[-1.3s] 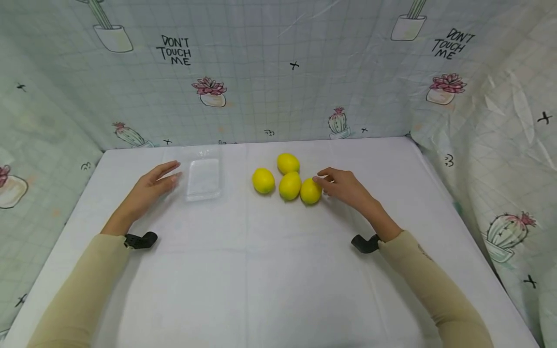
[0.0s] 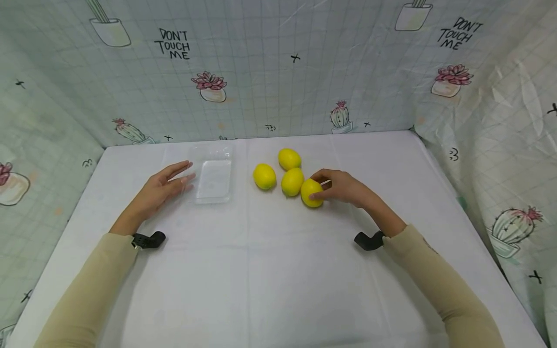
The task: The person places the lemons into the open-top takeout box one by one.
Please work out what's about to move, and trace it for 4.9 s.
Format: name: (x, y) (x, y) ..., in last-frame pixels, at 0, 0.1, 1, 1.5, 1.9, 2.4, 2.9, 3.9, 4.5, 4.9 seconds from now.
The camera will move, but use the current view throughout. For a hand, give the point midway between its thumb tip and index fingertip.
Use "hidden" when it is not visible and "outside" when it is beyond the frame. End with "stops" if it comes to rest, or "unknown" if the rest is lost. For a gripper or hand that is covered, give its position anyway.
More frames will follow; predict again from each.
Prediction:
yellow lemon: (312, 193) (313, 194) (309, 189) (309, 184) (306, 180) (295, 172) (285, 168) (256, 159) (231, 152) (212, 146)
right hand: (308, 189) (308, 190) (307, 189) (307, 184) (305, 180) (293, 174) (281, 168) (252, 157) (226, 151) (208, 142)

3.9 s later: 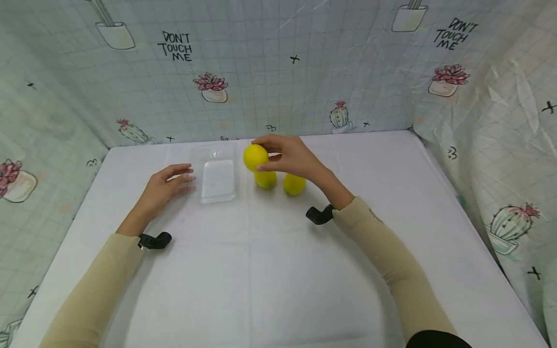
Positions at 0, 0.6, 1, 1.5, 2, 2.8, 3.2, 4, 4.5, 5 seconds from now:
yellow lemon: (256, 158) (232, 151) (213, 146) (205, 147) (205, 150) (209, 159) (211, 164) stops
yellow lemon: (294, 185) (294, 185) (294, 185) (294, 185) (294, 185) (294, 185) (294, 185) (294, 185) (294, 185) (306, 185)
right hand: (252, 156) (227, 150) (209, 142) (198, 143) (199, 147) (202, 157) (201, 157) (248, 156) (289, 164) (298, 171)

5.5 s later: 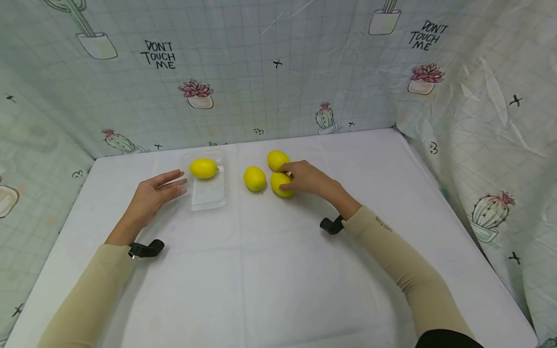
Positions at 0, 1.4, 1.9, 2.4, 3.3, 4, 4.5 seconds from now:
yellow lemon: (282, 184) (281, 193) (277, 190) (269, 186) (257, 183) (240, 177) (224, 164)
right hand: (277, 181) (278, 197) (275, 192) (267, 191) (252, 187) (233, 179) (214, 164)

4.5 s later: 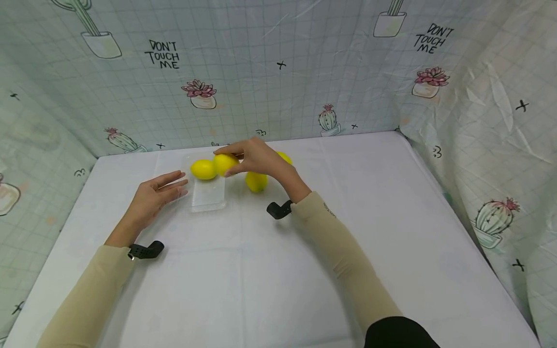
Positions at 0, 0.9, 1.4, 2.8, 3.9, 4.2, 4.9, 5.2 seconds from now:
yellow lemon: (226, 164) (214, 155) (212, 163) (202, 171) stops
yellow lemon: (285, 159) (285, 159) (285, 159) (285, 159) (285, 159) (282, 164) (284, 170) (293, 171)
right hand: (217, 165) (205, 151) (203, 161) (196, 160) (279, 150) (278, 155) (279, 169) (287, 173)

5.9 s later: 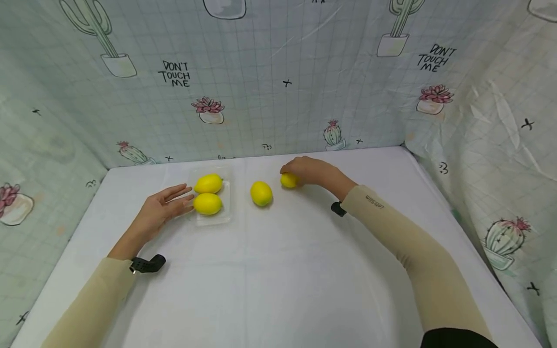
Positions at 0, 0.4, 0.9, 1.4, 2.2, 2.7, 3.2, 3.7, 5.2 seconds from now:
yellow lemon: (291, 180) (292, 179) (290, 178) (289, 178) (280, 182) (268, 181) (247, 179) (237, 177) (213, 179)
right hand: (288, 182) (290, 181) (288, 181) (286, 182) (274, 186) (263, 184) (242, 181) (232, 179) (206, 177)

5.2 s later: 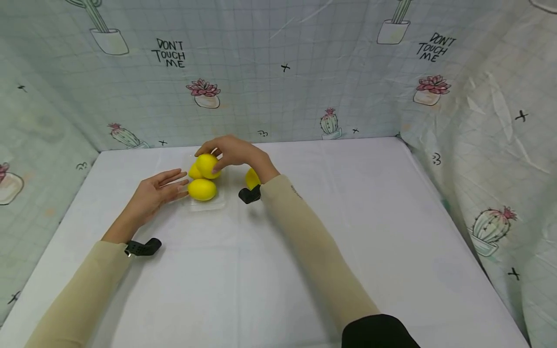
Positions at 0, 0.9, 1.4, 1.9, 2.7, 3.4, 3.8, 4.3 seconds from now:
yellow lemon: (208, 166) (210, 178) stops
right hand: (201, 164) (207, 178) (206, 177) (211, 168) (255, 172) (254, 186) (257, 184) (260, 184)

